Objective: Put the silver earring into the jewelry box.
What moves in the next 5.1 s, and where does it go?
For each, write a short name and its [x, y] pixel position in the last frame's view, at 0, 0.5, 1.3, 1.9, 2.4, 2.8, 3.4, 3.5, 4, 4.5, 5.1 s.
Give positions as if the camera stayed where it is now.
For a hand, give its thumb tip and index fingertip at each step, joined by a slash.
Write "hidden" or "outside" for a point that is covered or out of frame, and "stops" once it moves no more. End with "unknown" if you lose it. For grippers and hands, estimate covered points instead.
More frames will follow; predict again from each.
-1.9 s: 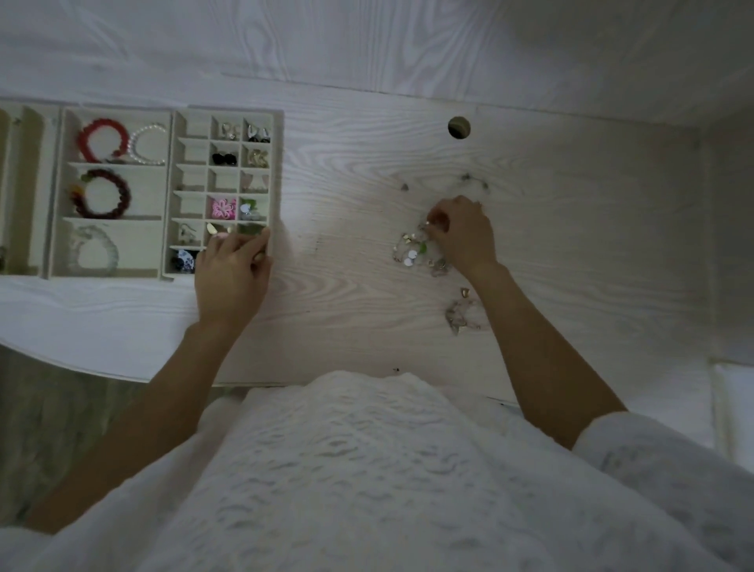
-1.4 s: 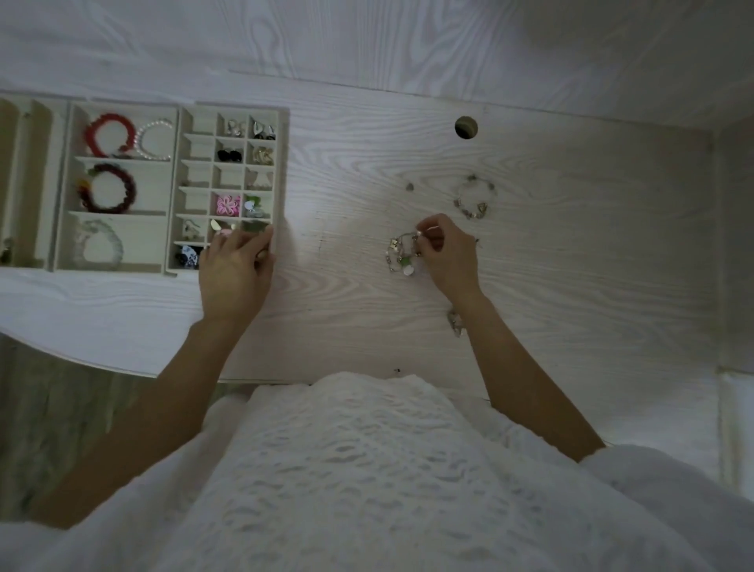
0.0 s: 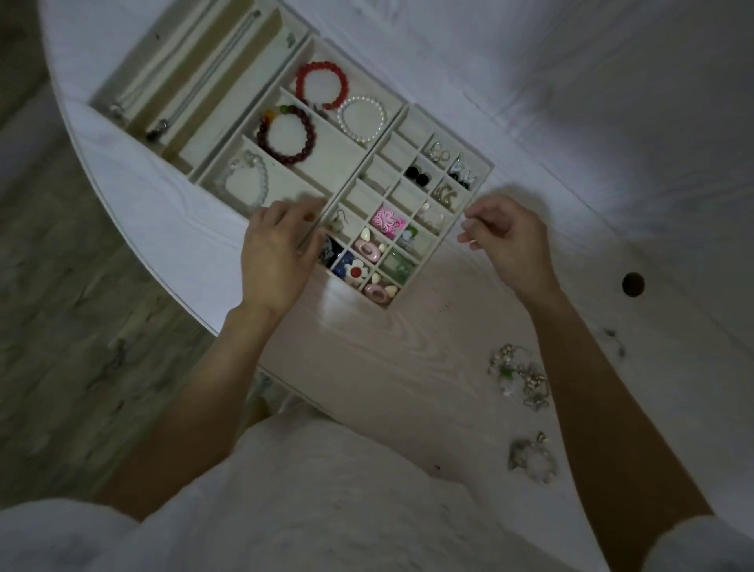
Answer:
silver earring: [462, 226] [415, 161] [390, 144] [391, 150] [392, 154] [392, 158] [394, 158] [392, 156] [393, 156] [395, 157] [388, 156]
left hand: [318, 226]/[318, 200] [312, 229]/[310, 217] stops
right hand: [471, 222]/[467, 214] [417, 156]/[418, 153] [410, 139]/[411, 140] [388, 147]/[388, 143] [391, 133]/[398, 133] [396, 141]/[397, 138] [411, 146]/[409, 148] [408, 146]/[406, 145] [404, 132]/[407, 140] [402, 136]/[403, 131] [392, 140]/[397, 138]

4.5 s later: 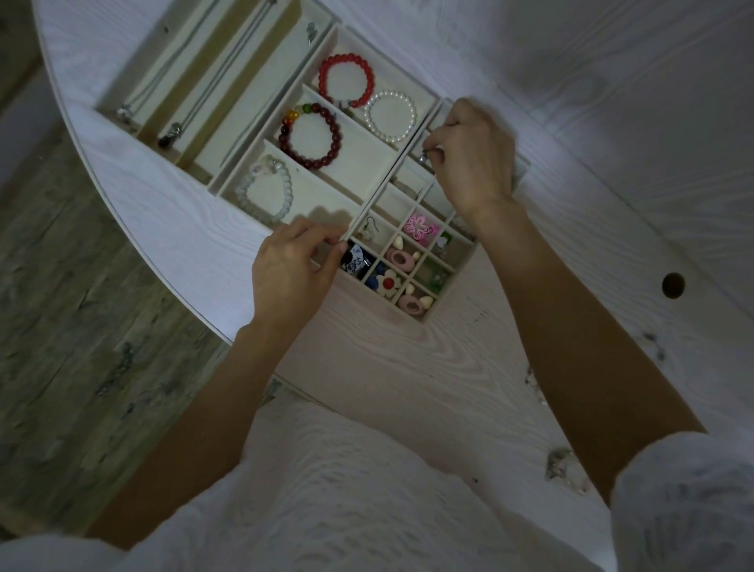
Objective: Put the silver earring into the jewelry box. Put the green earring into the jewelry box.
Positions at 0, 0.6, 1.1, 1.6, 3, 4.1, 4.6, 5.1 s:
green and white earring: [545, 390] [545, 390] [545, 390] [545, 390] hidden [549, 372] [570, 356] [465, 256]
left hand: [341, 240]/[339, 229] [340, 241]/[340, 230] [340, 240]/[340, 229] [341, 240]/[341, 228] [443, 307]/[440, 272] [422, 296]/[436, 270] [423, 301]/[440, 276] [415, 291]/[416, 275]
right hand: [434, 134]/[433, 128] [424, 139]/[428, 136] [431, 140]/[422, 130] [427, 146]/[411, 148] [566, 348]/[567, 335] [540, 365]/[544, 365] [567, 338]/[555, 327] [467, 249]/[463, 239]

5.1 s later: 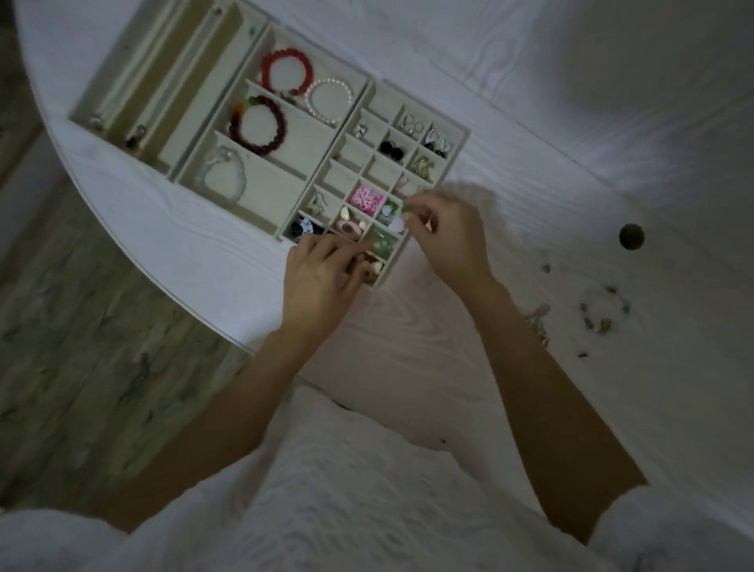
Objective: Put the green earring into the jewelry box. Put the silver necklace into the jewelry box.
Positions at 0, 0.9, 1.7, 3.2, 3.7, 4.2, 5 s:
left hand: [362, 256]/[364, 242] [382, 276]/[380, 262] [382, 277]/[380, 263] [381, 277]/[381, 266] [378, 278]/[378, 265] [377, 277]/[380, 265] [371, 275]/[375, 263]
right hand: [406, 212]/[404, 205] [402, 209]/[393, 212] [407, 199]/[404, 201] [434, 215]/[428, 194] [524, 344]/[545, 318] [497, 330]/[500, 329] [486, 331]/[491, 331]

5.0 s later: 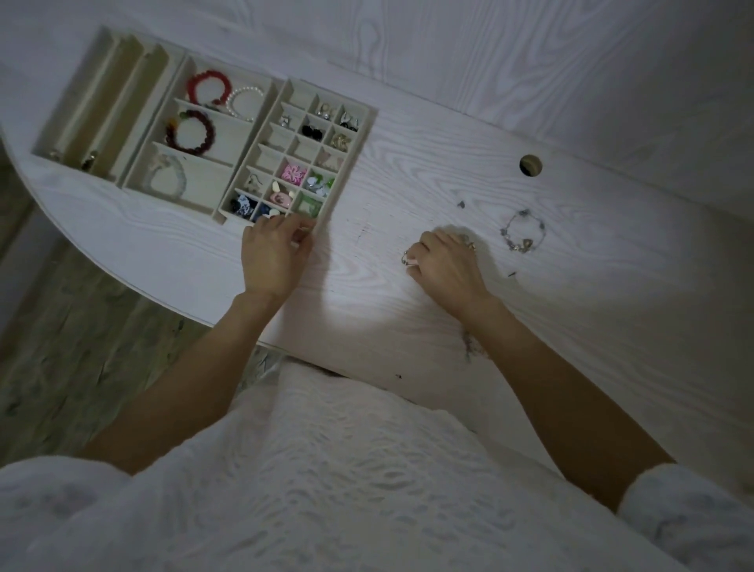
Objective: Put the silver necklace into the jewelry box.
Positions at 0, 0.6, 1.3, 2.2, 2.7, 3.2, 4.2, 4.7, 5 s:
silver chain necklace: [408, 259] [442, 244] [446, 248] [155, 153] [32, 91] [125, 98] [140, 113] [146, 117] [141, 107]
left hand: [304, 235]/[306, 225] [306, 235]/[304, 225] [423, 248]/[433, 260] [63, 157]/[69, 143] [5, 85]/outside [87, 154]/[88, 134] [104, 160]/[96, 165] [105, 183]/[95, 177] [98, 160]/[97, 165]
right hand: [421, 271]/[424, 269] [456, 209]/[451, 218] [526, 197]/[512, 187] [236, 123]/[223, 114] [63, 91]/[52, 93] [144, 63]/[142, 62] [157, 59]/[165, 56] [173, 38]/[171, 42] [150, 33]/[157, 39]

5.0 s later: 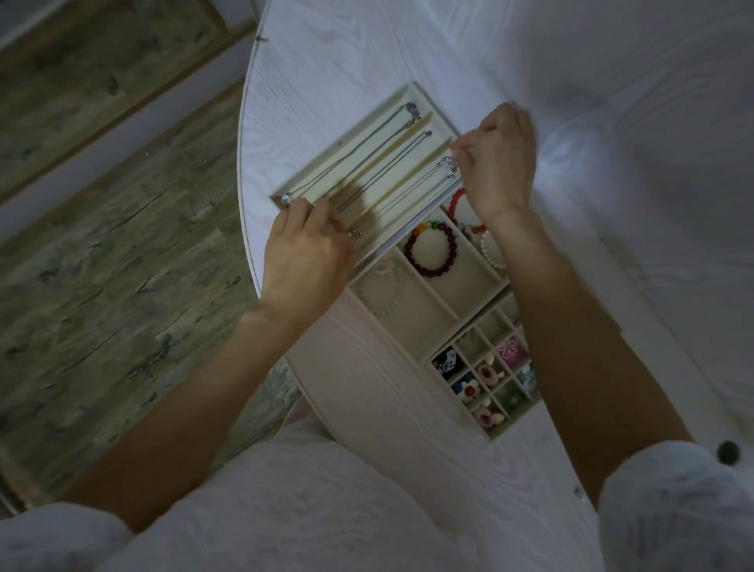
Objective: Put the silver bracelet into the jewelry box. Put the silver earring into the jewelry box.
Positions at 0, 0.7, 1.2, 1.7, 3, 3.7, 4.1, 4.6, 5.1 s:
pinkish silver bracelet: hidden hidden [596, 568] outside [427, 326] stops
left hand: [339, 247]/[334, 250] [504, 414]/[513, 385] [507, 413]/[515, 393] [503, 413]/[514, 397] [390, 313]/[416, 306] [405, 321]/[414, 305] [444, 378]/[443, 359] [494, 422]/[506, 400] [497, 419]/[516, 405]
right hand: [464, 138]/[459, 137] [595, 560]/[611, 547] [624, 570]/[634, 556] outside [467, 333]/[455, 326] [431, 354]/[429, 357] [488, 395]/[484, 381] [604, 521]/[618, 505] [605, 470]/[607, 466]

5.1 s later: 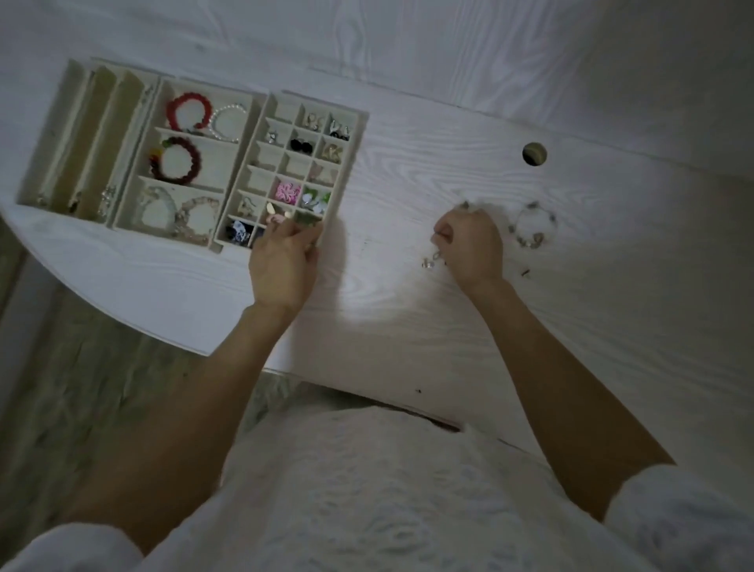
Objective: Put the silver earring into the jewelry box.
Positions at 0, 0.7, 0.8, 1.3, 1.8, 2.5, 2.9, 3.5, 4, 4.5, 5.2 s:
small silver earring: [434, 238] [404, 241] [397, 235] [300, 149] [287, 107] [270, 111] stops
shiny silver earring: [426, 263] [426, 263] [426, 263] [426, 263] [426, 263] [426, 263] [426, 263] [426, 263] [426, 263] [426, 263] [407, 260]
left hand: [304, 250]/[314, 230] [307, 250]/[318, 232] [311, 242]/[319, 232] [231, 197]/[221, 188] [236, 190]/[226, 180] [231, 191]/[225, 183] [232, 189]/[227, 183] [233, 191]/[227, 184] [272, 196]/[268, 190] [312, 257]/[318, 229] [311, 259]/[318, 230]
right hand: [436, 235]/[438, 232] [407, 238]/[407, 241] [400, 234]/[397, 231] [305, 152]/[299, 143] [289, 108]/[285, 106] [274, 105]/[277, 103] [274, 105]/[281, 104] [268, 107]/[273, 105] [399, 188]/[397, 169] [447, 278]/[460, 256] [410, 257]/[409, 259]

